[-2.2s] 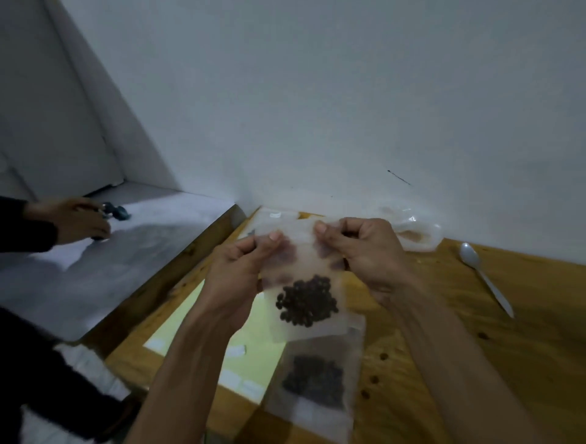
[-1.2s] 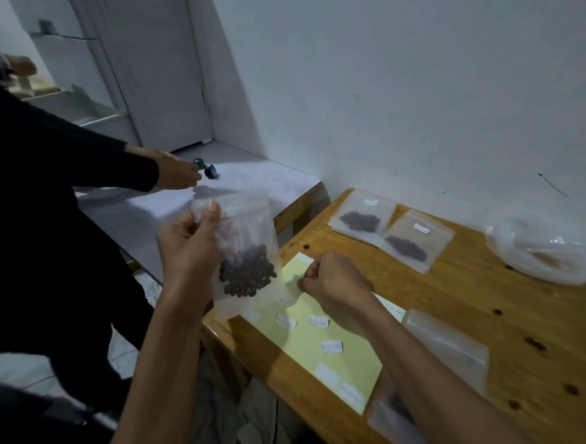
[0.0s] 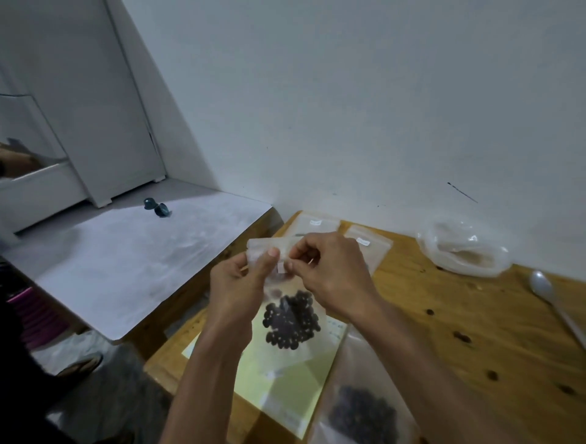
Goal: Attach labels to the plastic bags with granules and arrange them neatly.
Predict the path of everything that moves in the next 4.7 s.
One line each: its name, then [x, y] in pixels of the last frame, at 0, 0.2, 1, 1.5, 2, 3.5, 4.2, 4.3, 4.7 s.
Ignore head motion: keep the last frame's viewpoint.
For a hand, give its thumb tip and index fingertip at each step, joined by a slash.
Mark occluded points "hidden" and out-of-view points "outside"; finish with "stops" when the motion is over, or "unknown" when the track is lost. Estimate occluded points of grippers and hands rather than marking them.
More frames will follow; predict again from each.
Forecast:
translucent zip pouch with a larger heap of black granules: [289, 307] [296, 301] [339, 270] [364, 243] [363, 248] stops
translucent zip pouch with a smaller heap of black granules: [362, 398] [362, 398] [362, 398] [362, 398] [362, 398] [373, 314] [199, 286] [180, 288] [165, 288]
small white label sticker: [282, 267] [290, 263] [340, 238] [372, 220] [364, 233] hidden [358, 236] stops
left hand: [278, 251]/[284, 258] [289, 258]/[286, 249] [341, 239]/[328, 221] [366, 242]/[350, 213] [361, 243]/[355, 233] [330, 265]/[331, 273] [168, 251]/[178, 263] [154, 250]/[165, 262] [137, 251]/[149, 258]
right hand: [282, 257]/[290, 258] [289, 255]/[303, 252] [343, 258]/[353, 239] [374, 236]/[387, 224] [369, 243]/[377, 237] [383, 263]/[385, 275] [238, 271]/[235, 269] [245, 285]/[237, 283] [233, 325]/[244, 334]

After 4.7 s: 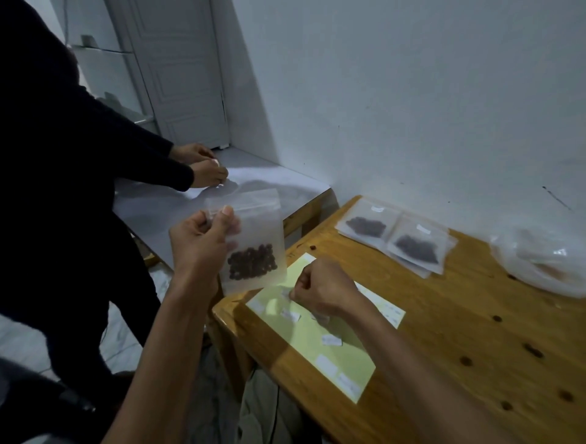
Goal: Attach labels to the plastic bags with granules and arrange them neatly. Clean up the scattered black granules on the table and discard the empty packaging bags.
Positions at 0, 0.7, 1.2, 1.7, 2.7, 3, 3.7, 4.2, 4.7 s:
translucent zip pouch with a smaller heap of black granules: [247, 243] [302, 260] [330, 254] [383, 252] [394, 228] stops
small white label sticker: [290, 294] [305, 228] [341, 227] [397, 222] [408, 212] [406, 213] [401, 215] stops
handful of loose black granules: hidden hidden hidden hidden hidden hidden hidden [469, 303] [494, 360]
left hand: [226, 205]/[234, 214] [293, 210]/[297, 226] [341, 223]/[334, 212] [400, 224]/[391, 213] [376, 248]/[359, 227] [348, 258]/[321, 241] [332, 261]/[302, 250] [415, 293]/[399, 278] [440, 307]/[424, 288]
right hand: [292, 290]/[302, 300] [309, 221]/[319, 230] [343, 222]/[365, 213] [410, 223]/[426, 216] [413, 229]/[434, 215] [397, 221]/[402, 212] [320, 242]/[319, 248] [468, 287]/[451, 279] [464, 351]/[461, 344]

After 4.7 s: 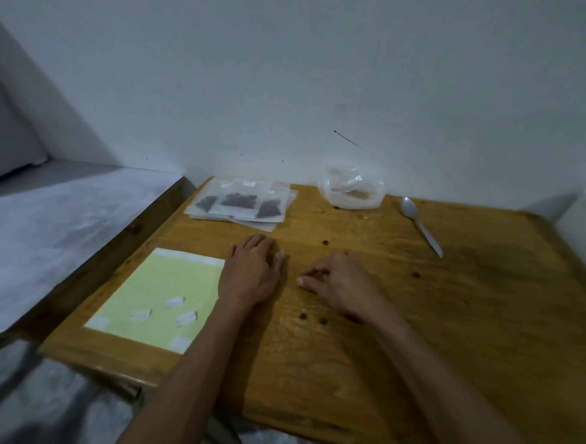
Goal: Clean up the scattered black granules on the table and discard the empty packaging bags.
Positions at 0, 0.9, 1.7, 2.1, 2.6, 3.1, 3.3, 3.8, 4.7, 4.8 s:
handful of loose black granules: [319, 275] hidden [354, 226] [355, 231] [363, 241] [370, 251] [369, 252] [374, 250] [391, 262] [394, 268]
left hand: [282, 250]/[272, 240] [295, 243]/[284, 245] stops
right hand: [297, 277]/[298, 273] [356, 215]/[345, 208] [341, 221]/[342, 230] [339, 223]/[340, 235] [349, 221]/[347, 230] [350, 245]/[352, 243] [350, 250]/[352, 252] [372, 236]/[364, 249] [386, 250]/[381, 258] [371, 259]/[371, 270]

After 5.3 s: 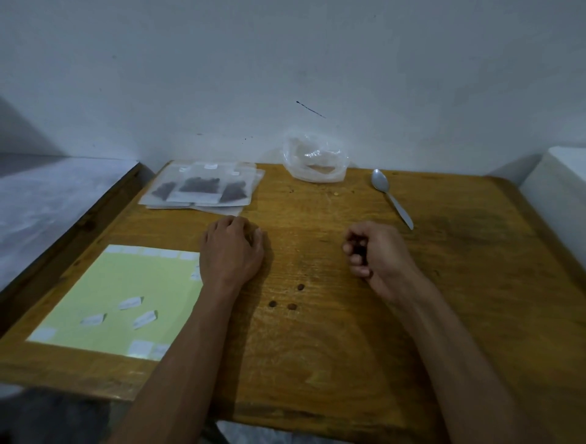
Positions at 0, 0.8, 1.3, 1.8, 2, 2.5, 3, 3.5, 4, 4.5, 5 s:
handful of loose black granules: [360, 250] [319, 275] [339, 259] [311, 289] [313, 277] [308, 275] [334, 267] [407, 247] [397, 248] [442, 304] outside
left hand: [258, 230]/[248, 231] [259, 230]/[247, 229] [259, 229]/[248, 230] [259, 229]/[248, 229] [258, 229]/[248, 229] [259, 230]/[248, 229] [293, 243]/[271, 231] [370, 248]/[347, 219] [362, 246]/[340, 218] [378, 262]/[352, 240] outside
right hand: [348, 234]/[342, 238] [291, 286]/[298, 285] [320, 241]/[321, 251] [281, 314]/[281, 304] [280, 292]/[287, 292] [271, 282]/[277, 289] [311, 249]/[316, 260] [391, 235]/[390, 239] [382, 237]/[384, 242] [433, 287]/[431, 295] outside

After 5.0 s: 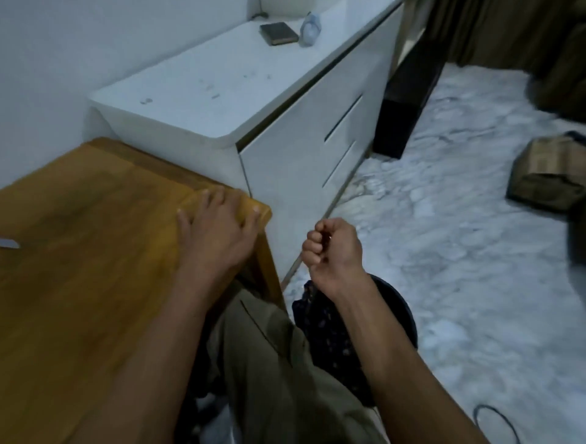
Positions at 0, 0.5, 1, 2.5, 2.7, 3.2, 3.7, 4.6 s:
crumpled empty clear plastic bag: outside outside outside outside outside outside [237, 180] [391, 349]
left hand: [257, 205]/[240, 189] [274, 205]/[257, 189] [273, 208]/[256, 190] outside outside outside [231, 207]/[186, 161] [375, 319]/[346, 273]
right hand: [321, 234]/[326, 235] [376, 310]/[375, 328] [360, 307]/[379, 312] outside outside outside [262, 180]/[280, 141] [406, 303]/[424, 290]

